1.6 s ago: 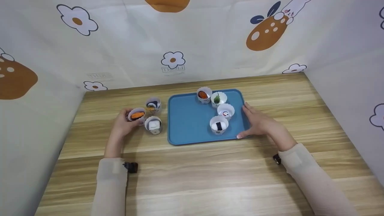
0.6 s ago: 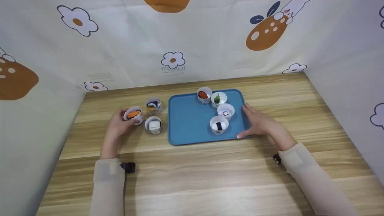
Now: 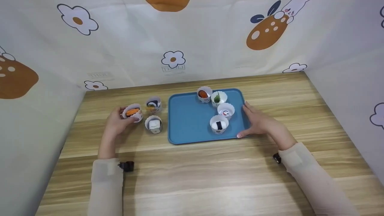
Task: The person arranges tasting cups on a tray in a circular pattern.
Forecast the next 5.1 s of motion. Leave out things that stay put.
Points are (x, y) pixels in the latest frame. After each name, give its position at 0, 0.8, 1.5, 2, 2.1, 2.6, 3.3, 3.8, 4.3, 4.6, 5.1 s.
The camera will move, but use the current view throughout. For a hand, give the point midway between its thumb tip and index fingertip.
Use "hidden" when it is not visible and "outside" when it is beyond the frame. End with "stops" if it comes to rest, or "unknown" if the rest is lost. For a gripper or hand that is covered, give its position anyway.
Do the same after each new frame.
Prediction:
paper cup with orange roe sushi: (133, 113) (134, 110) (139, 108) (143, 108) (144, 107) (150, 108) (161, 110) (170, 112) (179, 114) (183, 116) (190, 118)
left hand: (129, 114) (130, 112) (136, 110) (139, 109) (140, 109) (147, 110) (158, 111) (168, 113) (176, 115) (181, 116) (188, 118)

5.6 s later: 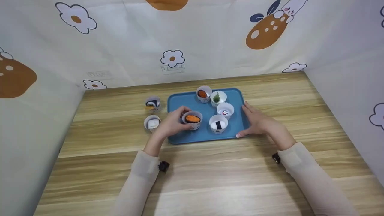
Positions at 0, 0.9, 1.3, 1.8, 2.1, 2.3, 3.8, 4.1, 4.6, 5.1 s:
paper cup with orange roe sushi: (193, 120) (198, 125) stops
left hand: (191, 121) (196, 126) (197, 127) (198, 126) (197, 126) (196, 125) (175, 119) (169, 118) (161, 119) (154, 121)

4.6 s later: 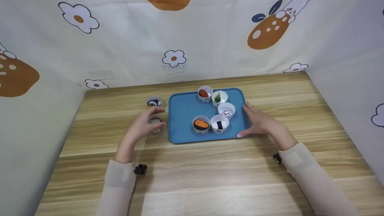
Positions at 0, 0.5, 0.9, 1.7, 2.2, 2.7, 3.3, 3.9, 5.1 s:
paper cup with white square sushi: (155, 125) (155, 125) (155, 125) (154, 123) (155, 124) (156, 123) (160, 120) (166, 117) (179, 112)
left hand: (163, 119) (155, 120) (155, 122) (154, 124) (154, 125) (154, 124) (158, 121) (164, 118) (179, 113)

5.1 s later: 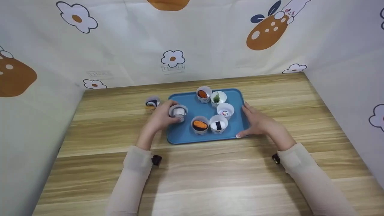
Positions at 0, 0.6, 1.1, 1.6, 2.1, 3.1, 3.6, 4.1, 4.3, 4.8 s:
paper cup with white square sushi: (178, 113) (183, 112) (185, 112) (186, 114) stops
left hand: (178, 113) (182, 113) (184, 113) (185, 114) (186, 115) (185, 115) (183, 114) (180, 113) (178, 112) (173, 106)

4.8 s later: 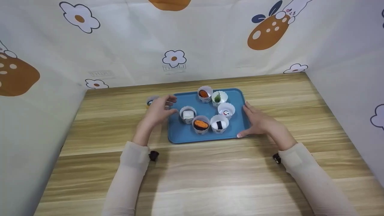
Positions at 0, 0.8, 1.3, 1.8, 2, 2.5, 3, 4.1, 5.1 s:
paper cup with dark seaweed sushi: (151, 101) (151, 101) (151, 101) (151, 101) (151, 101) (154, 102) (154, 102) (156, 103) (162, 98)
left hand: (174, 106) (162, 95) (158, 97) (155, 99) (154, 100) (153, 101) (152, 102) (153, 102) (159, 98)

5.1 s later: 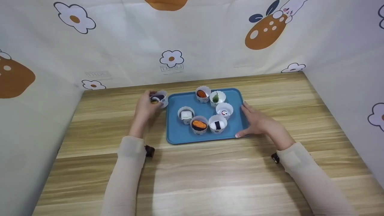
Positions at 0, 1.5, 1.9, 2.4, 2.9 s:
paper cup with dark seaweed sushi: (160, 99) (179, 98) (183, 99) (186, 100) (188, 101)
left hand: (157, 98) (176, 98) (181, 100) stops

